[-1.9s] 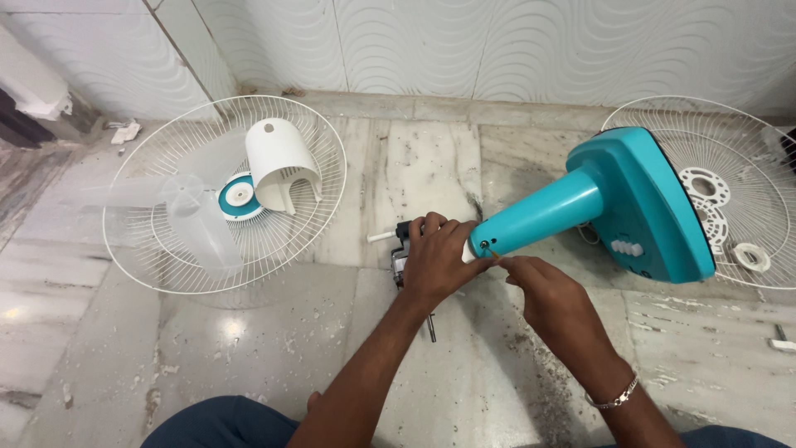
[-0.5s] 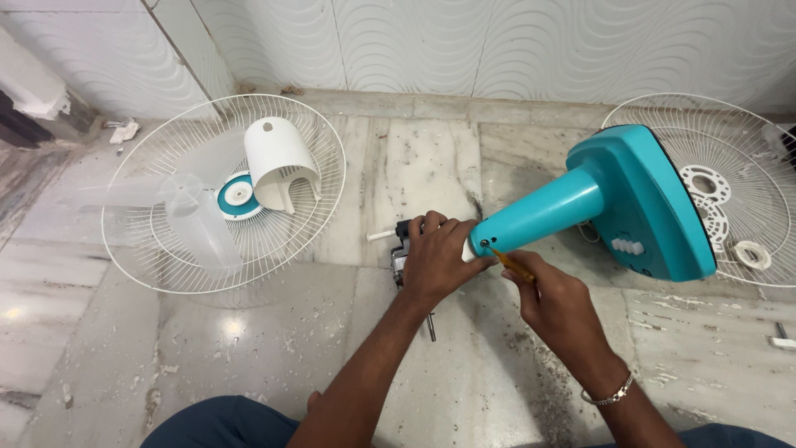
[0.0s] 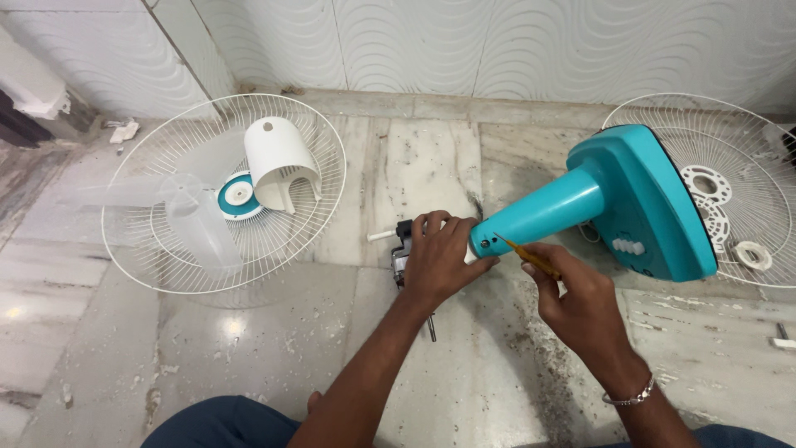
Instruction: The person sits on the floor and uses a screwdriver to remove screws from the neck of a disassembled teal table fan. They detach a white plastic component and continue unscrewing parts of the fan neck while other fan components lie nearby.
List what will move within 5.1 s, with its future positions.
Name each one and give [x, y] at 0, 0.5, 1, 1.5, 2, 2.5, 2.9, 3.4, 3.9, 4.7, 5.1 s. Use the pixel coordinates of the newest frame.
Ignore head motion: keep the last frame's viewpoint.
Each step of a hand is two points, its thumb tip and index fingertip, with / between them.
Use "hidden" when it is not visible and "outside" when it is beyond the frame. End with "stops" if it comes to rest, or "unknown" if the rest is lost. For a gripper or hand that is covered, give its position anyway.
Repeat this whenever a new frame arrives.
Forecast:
yellow-handled screwdriver: [527, 256] [517, 265] [515, 264] [509, 261] [512, 264] [505, 257] [515, 260] stops
right hand: [527, 269]/[529, 249] [512, 276]/[517, 257] [516, 275]/[514, 257] [522, 277]/[513, 258] [514, 278]/[514, 260] [532, 280]/[511, 256] [504, 277]/[522, 253] [509, 269]/[520, 254] [510, 273]/[513, 257] [514, 272]/[519, 254] [516, 272]/[522, 256]

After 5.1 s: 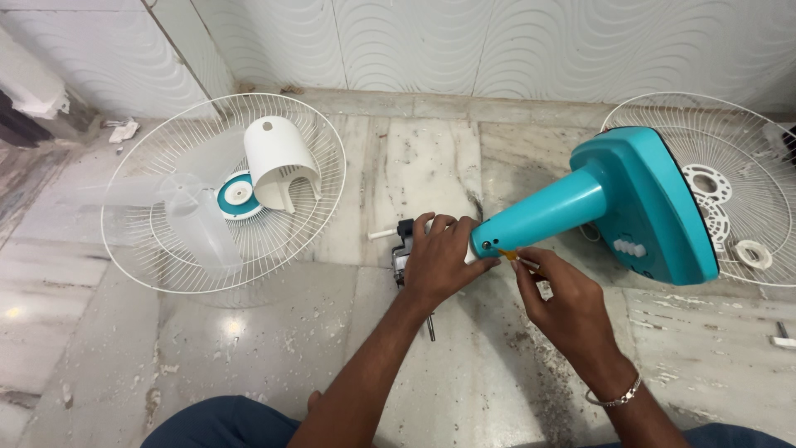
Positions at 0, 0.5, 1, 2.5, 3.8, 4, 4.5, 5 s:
right hand: [517, 272]/[523, 255] [530, 280]/[507, 258] [537, 269]/[529, 246] [526, 281]/[508, 264] [509, 275]/[520, 256] [516, 274]/[516, 253] [522, 269]/[530, 250] [513, 272]/[522, 253]

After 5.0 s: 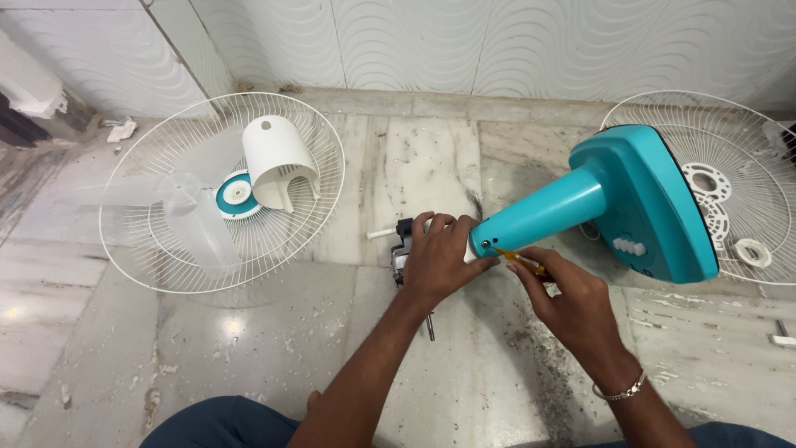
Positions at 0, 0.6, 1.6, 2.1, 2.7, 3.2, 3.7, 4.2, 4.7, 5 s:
yellow-handled screwdriver: [520, 260] [504, 257] [503, 257] [517, 264] [521, 266] [503, 257] [521, 256] [516, 261] [506, 255] [509, 255]
right hand: [513, 271]/[522, 253] [524, 275]/[513, 252] [521, 279]/[508, 257] [511, 277]/[522, 255] [510, 275]/[520, 256] [534, 282]/[510, 260] [530, 270]/[526, 249] [515, 275]/[523, 256] [544, 281]/[513, 258] [532, 273]/[513, 256]

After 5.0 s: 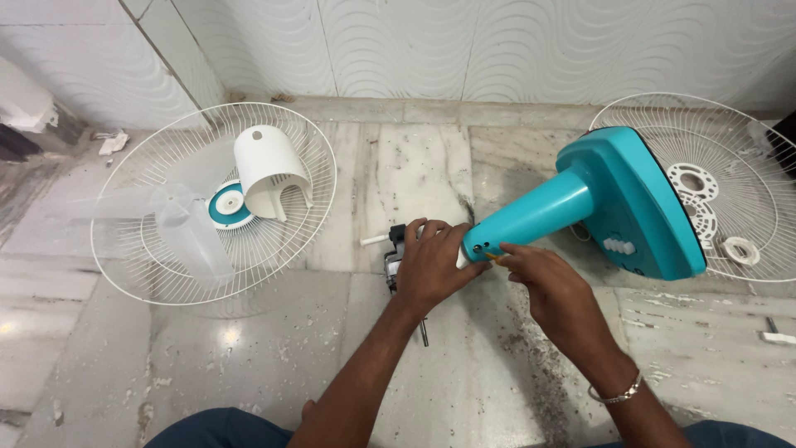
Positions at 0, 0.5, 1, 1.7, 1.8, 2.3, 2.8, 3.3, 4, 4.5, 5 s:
yellow-handled screwdriver: [500, 259] [522, 257] [515, 262] [515, 262] [515, 262] [495, 260] [518, 260] [511, 263] [505, 266] [495, 261] [496, 259]
right hand: [523, 276]/[503, 259] [519, 266]/[529, 248] [509, 271]/[520, 253] [509, 270]/[523, 257] [508, 270]/[522, 257] [519, 285]/[498, 264] [514, 274]/[522, 250] [505, 272]/[520, 257] [500, 278]/[510, 258] [526, 286]/[493, 266] [532, 282]/[503, 264]

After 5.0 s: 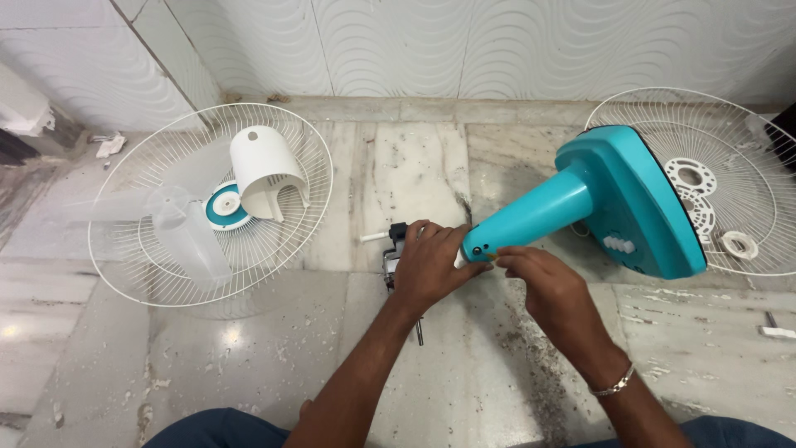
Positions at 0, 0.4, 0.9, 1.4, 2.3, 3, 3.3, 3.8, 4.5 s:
yellow-handled screwdriver: [494, 258] [504, 253] [517, 257] [498, 257] [504, 256] [498, 261] [515, 255] [510, 260] [497, 258]
right hand: [530, 280]/[500, 263] [534, 270]/[512, 257] [511, 265]/[520, 248] [521, 274]/[505, 257] [519, 270]/[511, 255] [533, 286]/[505, 277] [510, 267]/[516, 246] [505, 271]/[514, 251] [523, 279]/[501, 265]

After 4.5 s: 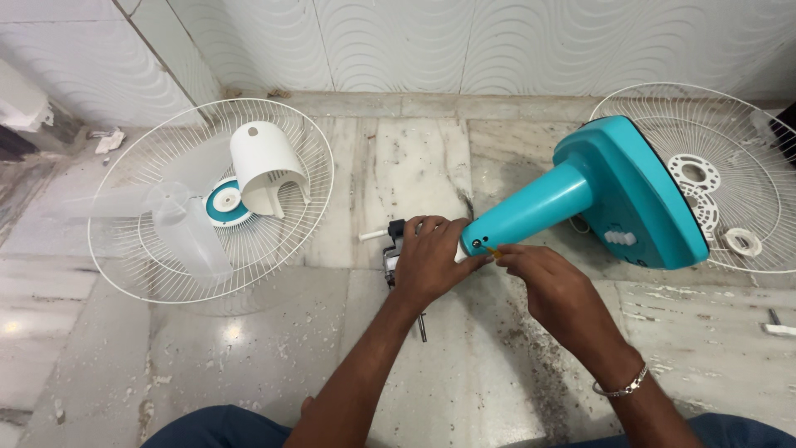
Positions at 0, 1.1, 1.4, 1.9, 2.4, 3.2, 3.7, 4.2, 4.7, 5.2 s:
yellow-handled screwdriver: [499, 254] [510, 257] [509, 256] [503, 258] [513, 244] [611, 287] [590, 304] [599, 309] stops
right hand: [525, 275]/[502, 261] [515, 267]/[515, 249] [520, 267]/[515, 249] [504, 269]/[509, 248] [546, 263]/[519, 250] [606, 295]/[622, 289] [598, 321]/[617, 326] [589, 261]/[598, 261] [505, 250]/[507, 247] [499, 239]/[487, 238]

